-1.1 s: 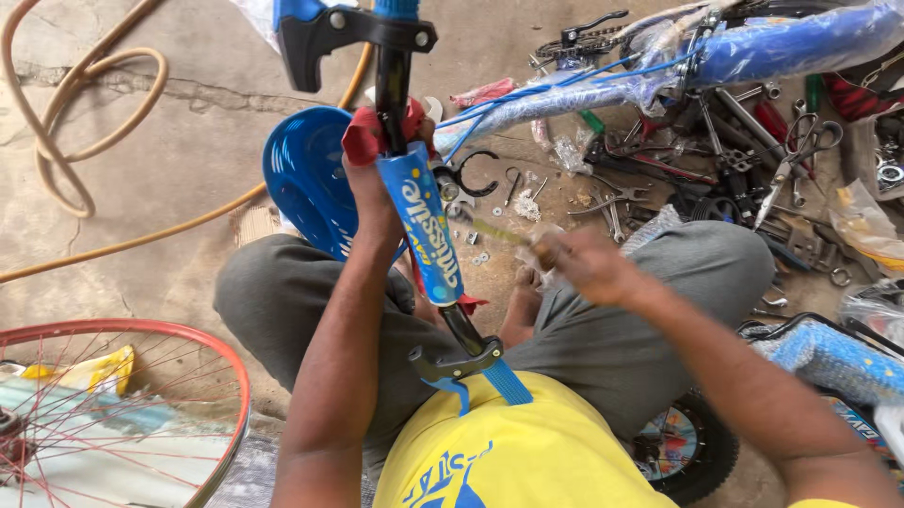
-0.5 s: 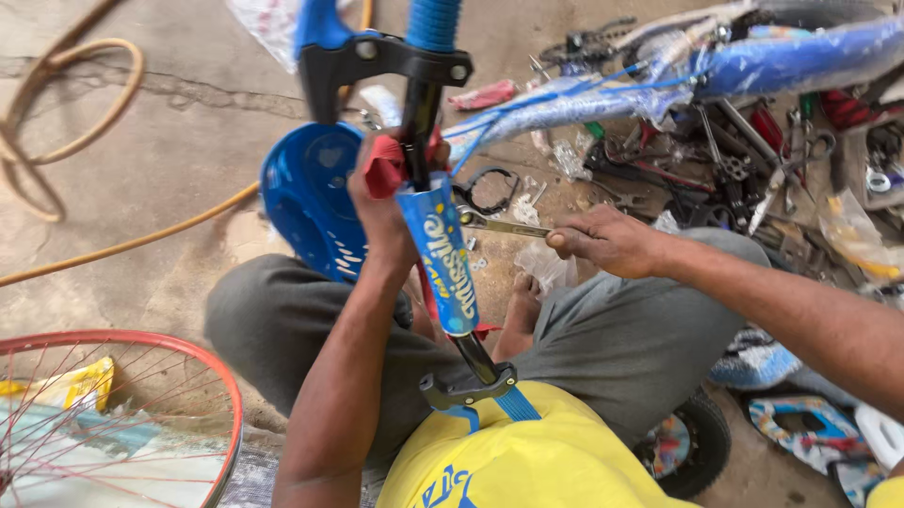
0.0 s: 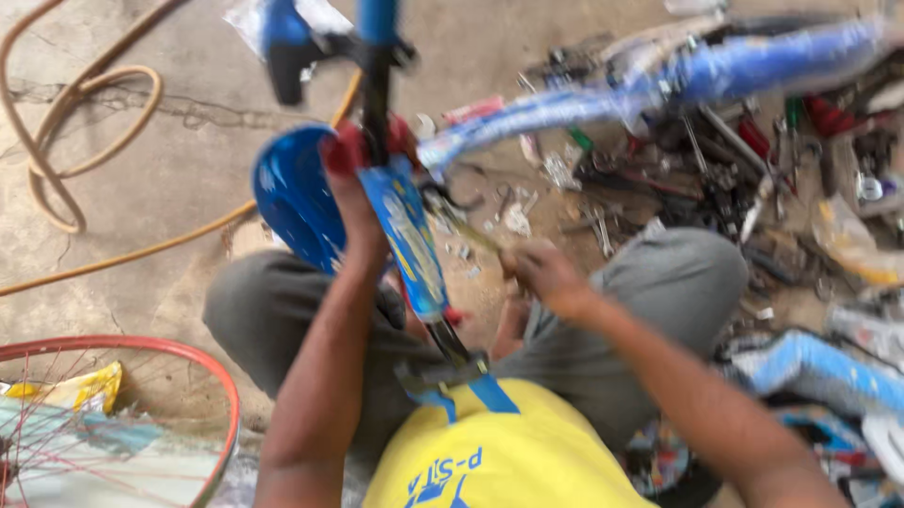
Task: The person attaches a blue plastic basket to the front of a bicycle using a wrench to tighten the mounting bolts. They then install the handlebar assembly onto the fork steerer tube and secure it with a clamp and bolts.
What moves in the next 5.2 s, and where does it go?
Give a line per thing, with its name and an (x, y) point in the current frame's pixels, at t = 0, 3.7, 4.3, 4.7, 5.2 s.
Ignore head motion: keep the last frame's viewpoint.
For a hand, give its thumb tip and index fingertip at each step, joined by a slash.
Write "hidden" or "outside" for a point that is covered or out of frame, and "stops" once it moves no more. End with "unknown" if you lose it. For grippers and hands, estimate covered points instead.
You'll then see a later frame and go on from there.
blue child's bicycle with handlebar and basket: (537, 113) hidden (576, 120) (553, 121) (564, 122)
long silver combination wrench: (477, 237) (510, 274) stops
small silver wrench: hidden hidden hidden (559, 234) (464, 146)
left hand: (365, 135)/(391, 145) (491, 99)/(479, 120) (292, 39)/(331, 47) (404, 61)/(409, 70) (457, 72)/(469, 103)
right hand: (509, 259)/(513, 276) (616, 195)/(609, 185) (590, 235)/(601, 222) (560, 245)/(561, 241) (460, 164)/(452, 169)

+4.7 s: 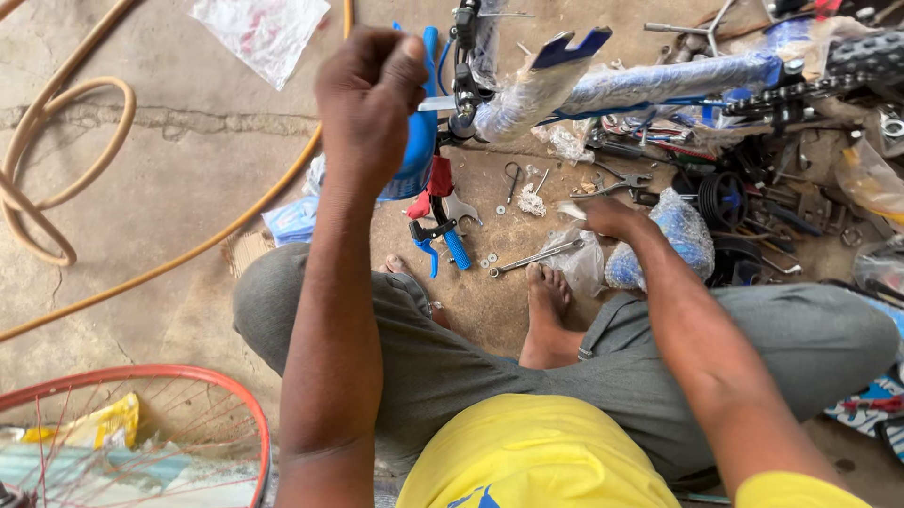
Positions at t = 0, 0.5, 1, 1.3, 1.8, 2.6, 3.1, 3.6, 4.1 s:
small silver wrench: (573, 210) (483, 131) (491, 129) (498, 132) (493, 132) (485, 126) (479, 124) stops
left hand: (414, 41)/(418, 52) (473, 48)/(485, 81) (476, 52)/(475, 81) (479, 50)/(490, 79) (466, 54)/(495, 60) (461, 47)/(478, 65) (451, 50)/(486, 94) (430, 38)/(489, 79) (467, 58)/(498, 60)
right hand: (577, 221)/(576, 217) (481, 151)/(470, 156) (490, 144)/(493, 157) (494, 141)/(500, 143) (485, 146)/(479, 149) (477, 145)/(465, 144) (471, 142)/(455, 139) stops

